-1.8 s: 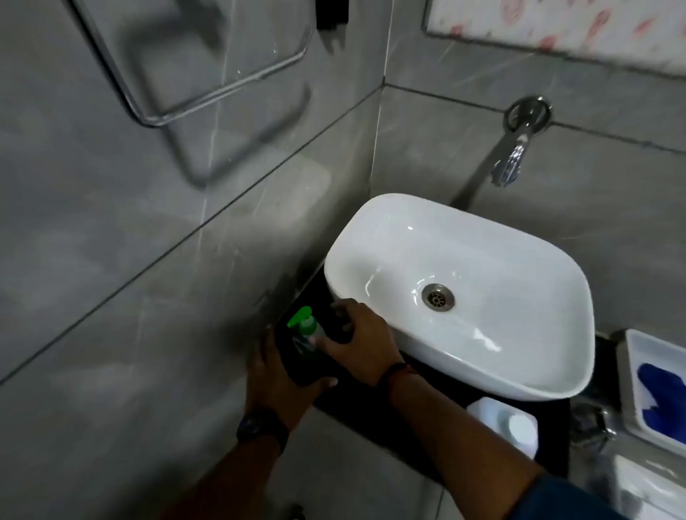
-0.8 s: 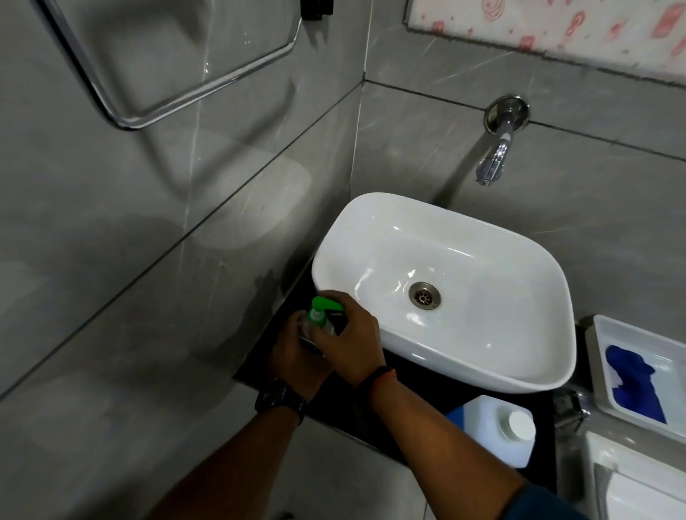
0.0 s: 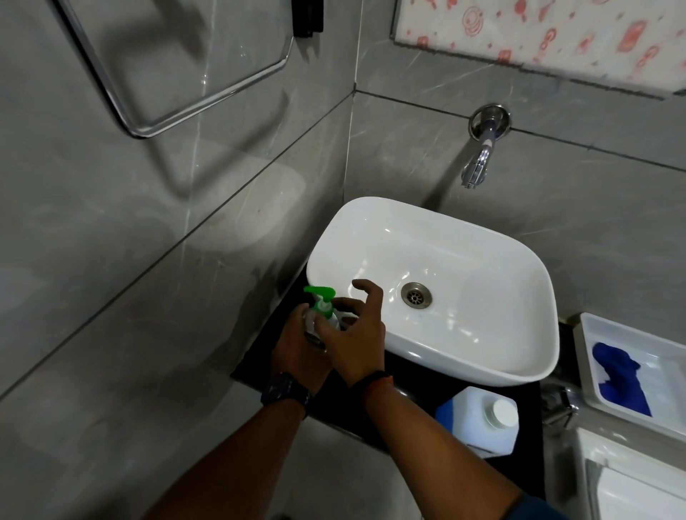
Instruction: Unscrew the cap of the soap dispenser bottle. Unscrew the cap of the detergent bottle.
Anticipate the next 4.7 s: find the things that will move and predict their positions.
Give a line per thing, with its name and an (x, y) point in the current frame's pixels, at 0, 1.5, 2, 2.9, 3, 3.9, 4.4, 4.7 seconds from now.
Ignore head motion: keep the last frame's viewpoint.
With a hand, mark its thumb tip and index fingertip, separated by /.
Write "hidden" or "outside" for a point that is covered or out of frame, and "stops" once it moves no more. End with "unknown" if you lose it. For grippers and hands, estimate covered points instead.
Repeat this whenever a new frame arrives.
clear soap dispenser bottle with green label: (316, 330) (318, 318) (304, 317) (288, 338) (288, 339) (293, 347) (297, 352) (297, 352)
green pump head with tube: (323, 301) (321, 292) (356, 232) (334, 368) (331, 367) (334, 372) stops
left hand: (336, 328)/(316, 310) (331, 319)/(318, 306) (327, 334)/(293, 304) (313, 353)/(278, 326) (313, 353)/(278, 326) (393, 355)/(338, 305) (523, 441)/(509, 380) (503, 423)/(507, 387)
right hand: (309, 316)/(347, 284) (308, 305)/(325, 293) (348, 247)/(362, 229) (338, 380)/(338, 363) (337, 380)/(338, 362) (449, 336)/(464, 316) (491, 468)/(513, 407) (473, 451)/(499, 402)

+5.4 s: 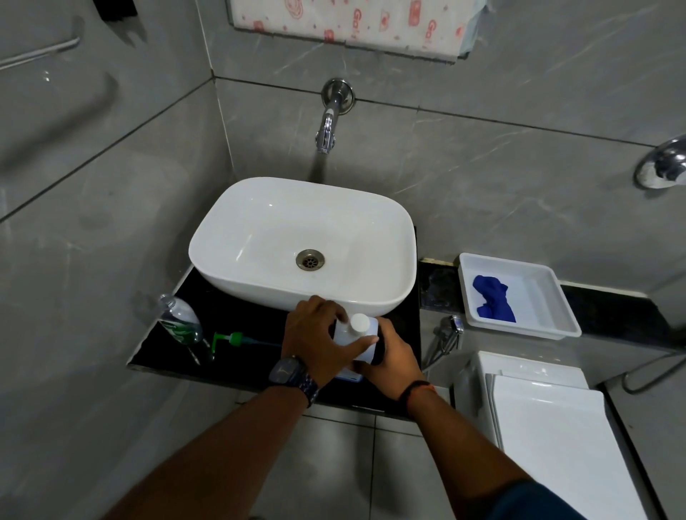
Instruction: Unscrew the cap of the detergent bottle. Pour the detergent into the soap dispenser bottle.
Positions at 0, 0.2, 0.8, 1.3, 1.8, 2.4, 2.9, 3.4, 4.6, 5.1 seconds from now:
clear soap dispenser bottle with green label: (182, 323) (182, 323) (182, 323) (182, 323) (182, 323) (182, 323) (173, 321) (176, 315) (312, 235) (314, 236)
blue detergent bottle: (357, 346) (358, 346) (358, 344) (357, 346) (369, 346) (367, 344) (364, 341) (358, 340) (420, 234) (426, 228)
small white screw cap: (359, 323) (360, 324) (360, 323) (329, 309) (324, 354) (322, 361) stops
left hand: (372, 337)/(348, 317) (378, 345)/(366, 301) (371, 337)/(358, 306) (334, 320)/(325, 306) (329, 360)/(324, 348) (325, 365)/(304, 336) (209, 324)/(152, 327) (204, 320)/(168, 305) (343, 267)/(289, 207) (347, 266)/(290, 207)
right hand: (346, 364)/(363, 320) (348, 362)/(363, 319) (348, 364)/(363, 320) (351, 367)/(365, 325) (358, 370)/(374, 325) (353, 367)/(371, 323) (349, 366)/(365, 320) (341, 360)/(362, 321) (397, 248)/(411, 176) (406, 247)/(414, 167)

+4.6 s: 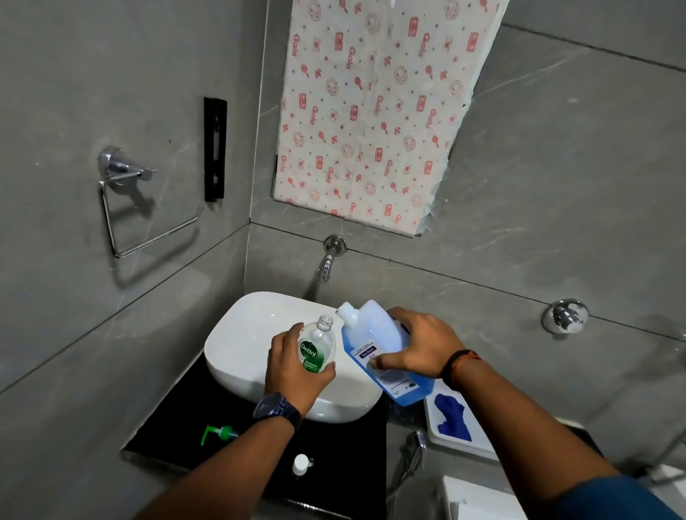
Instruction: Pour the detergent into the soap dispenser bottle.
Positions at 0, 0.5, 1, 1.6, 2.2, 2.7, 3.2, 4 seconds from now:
blue detergent bottle: (384, 353) (387, 349) (386, 347) (389, 343) (386, 346) (386, 345) (388, 341) (389, 339)

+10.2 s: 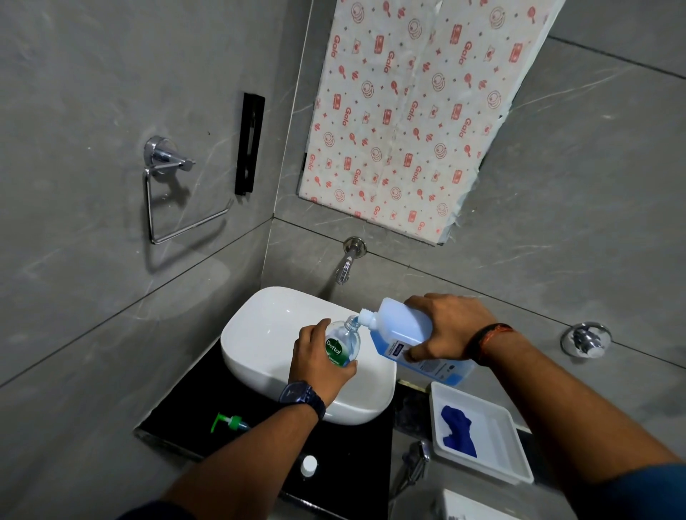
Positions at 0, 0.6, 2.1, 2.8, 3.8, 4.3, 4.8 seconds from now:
blue detergent bottle: (414, 340) (412, 342) (412, 343) (413, 342) (412, 342) (410, 343) (402, 350)

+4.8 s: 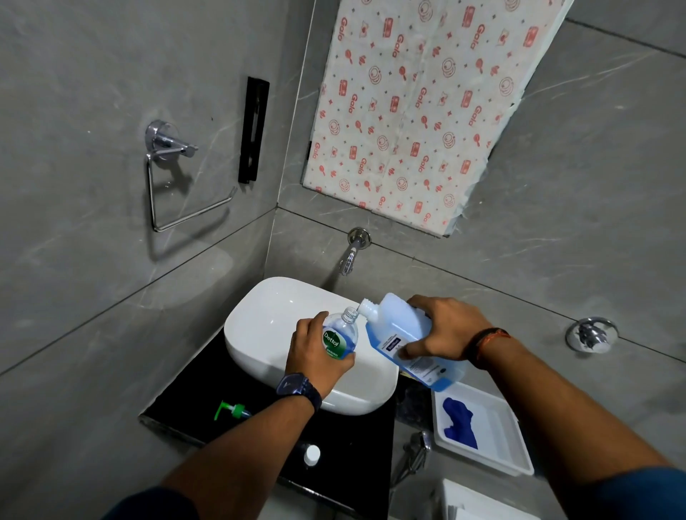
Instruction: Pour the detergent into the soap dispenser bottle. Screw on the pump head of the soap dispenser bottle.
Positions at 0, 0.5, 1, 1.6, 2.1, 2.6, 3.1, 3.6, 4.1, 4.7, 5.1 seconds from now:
clear soap dispenser bottle with green label: (339, 336) (276, 347) (208, 376) (197, 388) (197, 387) (197, 391) (213, 384) (246, 366) (268, 352) (276, 346) (277, 347)
green pump head with tube: (234, 411) (234, 411) (234, 411) (234, 411) (234, 411) (233, 404) (262, 312) (283, 290) (279, 317) (285, 313) (291, 311)
blue detergent bottle: (408, 342) (364, 356) (346, 419) (330, 422) stops
left hand: (354, 358)/(327, 315) (292, 366)/(262, 334) (229, 389)/(204, 367) (218, 399)/(192, 378) (218, 399)/(192, 378) (217, 402)/(192, 377) (232, 398)/(208, 369) (261, 385)/(241, 352) (285, 362)/(265, 325) (294, 360)/(269, 322) (292, 357)/(272, 326)
right hand: (397, 351)/(404, 310) (357, 381)/(372, 345) (345, 451)/(360, 412) (340, 448)/(373, 418) (274, 437)/(283, 417) (239, 409)/(242, 397) (253, 320)/(263, 309) (274, 299)/(285, 285) (271, 328)/(279, 315) (282, 326)/(285, 313) (268, 318)/(288, 311)

